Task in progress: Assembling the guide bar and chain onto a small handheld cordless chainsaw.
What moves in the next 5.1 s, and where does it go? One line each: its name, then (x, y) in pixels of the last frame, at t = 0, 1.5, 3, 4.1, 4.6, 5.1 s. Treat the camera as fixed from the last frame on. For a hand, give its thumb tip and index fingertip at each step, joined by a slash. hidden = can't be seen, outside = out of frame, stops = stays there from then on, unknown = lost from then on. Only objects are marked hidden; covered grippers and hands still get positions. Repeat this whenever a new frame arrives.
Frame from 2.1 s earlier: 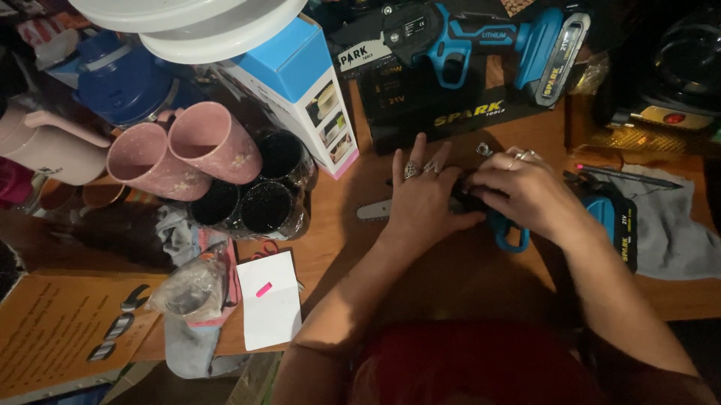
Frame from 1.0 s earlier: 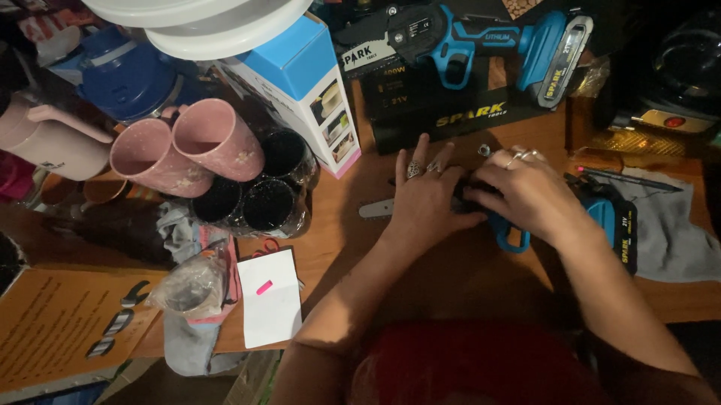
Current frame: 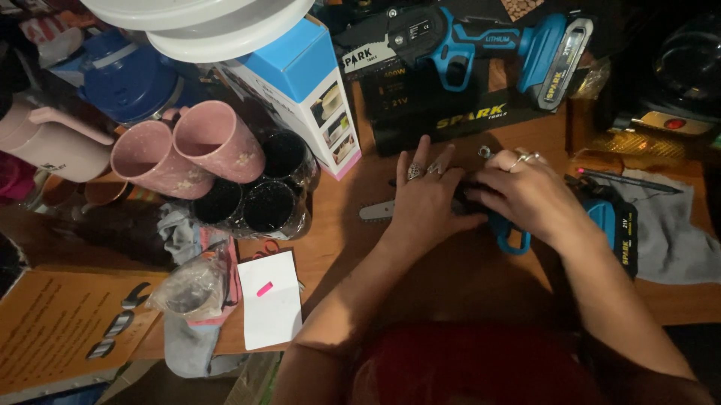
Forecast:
silver socket wrench: (486, 153) (486, 153) (504, 167) (516, 188) (507, 192) (506, 190)
right hand: (481, 198)/(480, 182) (492, 195)/(480, 188) (520, 183)/(535, 183) (536, 200)/(529, 191) (524, 204)/(517, 195) (523, 199)/(518, 189)

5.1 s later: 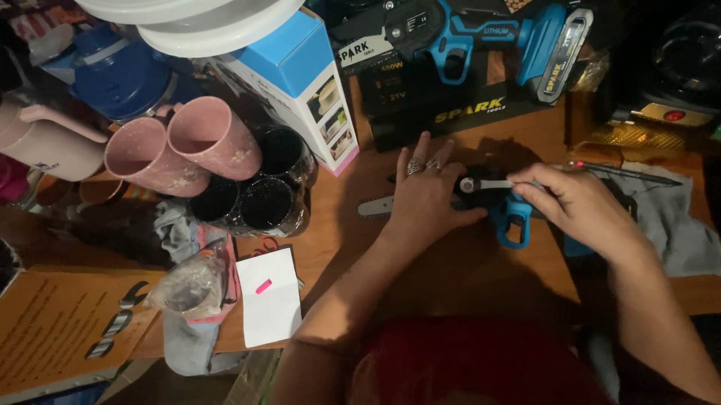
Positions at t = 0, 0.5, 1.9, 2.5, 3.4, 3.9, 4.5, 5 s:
silver socket wrench: (504, 185) (502, 186) (501, 190) (490, 205) (467, 218) (459, 201) (475, 175) (488, 154)
left hand: (478, 213)/(459, 174) (478, 213)/(459, 173) (479, 214)/(459, 176) (476, 212)/(460, 171) (459, 210)/(462, 173) (449, 199)/(457, 169) (486, 220)/(459, 154) (485, 216)/(459, 168)
right hand: (520, 194)/(516, 184) (520, 197)/(515, 183) (520, 202)/(515, 191) (519, 238)/(492, 197) (476, 238)/(452, 235) (461, 233)/(441, 223) (438, 163)/(441, 154) (505, 111)/(502, 128)

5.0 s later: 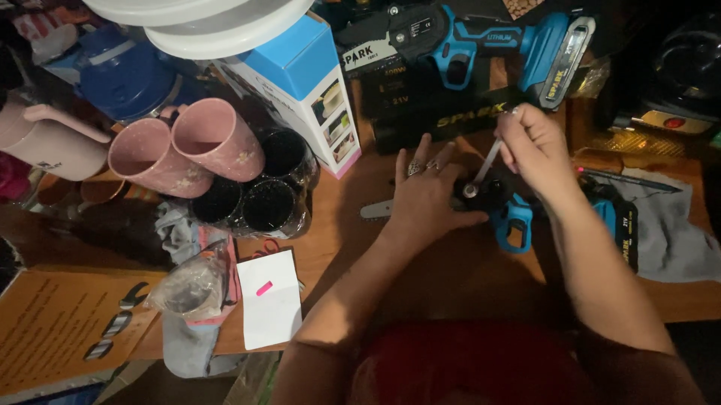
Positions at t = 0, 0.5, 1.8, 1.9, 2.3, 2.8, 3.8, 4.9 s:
silver socket wrench: (489, 159) (486, 152) (496, 214) (492, 218) (463, 223) (478, 208) (504, 183) (534, 176)
left hand: (486, 219)/(460, 172) (484, 217)/(460, 174) (476, 220)/(458, 178) (476, 218)/(460, 177) (468, 214)/(463, 178) (476, 222)/(464, 169) stops
right hand: (506, 116)/(502, 133) (493, 116)/(495, 133) (511, 244)/(513, 222) (512, 255)/(512, 232) (456, 253)/(443, 244) (435, 193)/(433, 169) (540, 163)/(557, 178) (579, 184)/(567, 205)

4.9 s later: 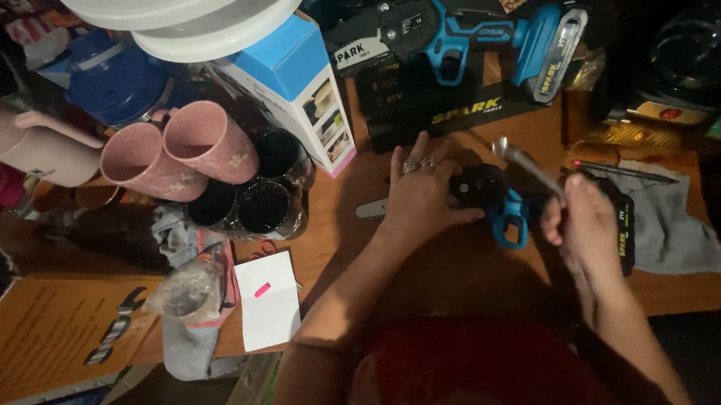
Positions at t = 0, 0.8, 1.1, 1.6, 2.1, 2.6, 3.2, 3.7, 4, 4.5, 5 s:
silver socket wrench: (532, 169) (460, 160) stops
left hand: (476, 215)/(455, 175) (480, 220)/(457, 172) (482, 221)/(457, 172) (483, 217)/(458, 173) (478, 218)/(459, 171) (477, 215)/(459, 168) (473, 217)/(455, 171) (472, 236)/(469, 208) (472, 234)/(470, 208) (477, 235)/(475, 211) (483, 228)/(483, 208)
right hand: (577, 176)/(565, 197) (479, 193)/(477, 187) (479, 193)/(475, 186) (482, 178)/(485, 173) (504, 198)/(489, 187) (471, 196)/(476, 186) (477, 193)/(474, 186) (471, 189)/(471, 181) (485, 180)/(470, 180) (486, 183)/(474, 181) (483, 189)/(472, 184)

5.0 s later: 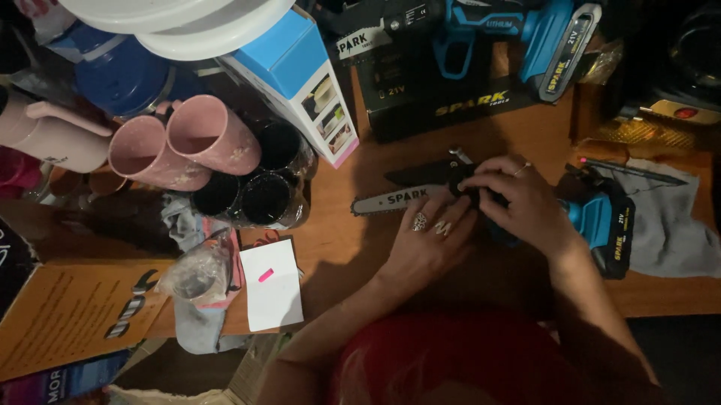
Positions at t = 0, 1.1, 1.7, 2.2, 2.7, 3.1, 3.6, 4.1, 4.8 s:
silver socket wrench: (462, 156) (462, 156) (475, 153) (530, 144) (502, 186) (500, 182) (498, 190) (488, 205) (461, 217)
left hand: (477, 230)/(477, 210) (494, 236)/(487, 193) (490, 227)/(488, 195) (484, 231)/(486, 197) (481, 229)/(482, 195) (478, 230)/(482, 196) (479, 230)/(484, 199) (475, 233)/(480, 209) (474, 243)/(481, 217)
right hand: (481, 189)/(470, 184) (517, 168)/(513, 151) (504, 177)/(500, 151) (563, 158)/(561, 147) (551, 191)/(525, 183) (542, 174)/(515, 176) (542, 201)/(518, 189) (519, 242)/(503, 206) (455, 240)/(468, 243)

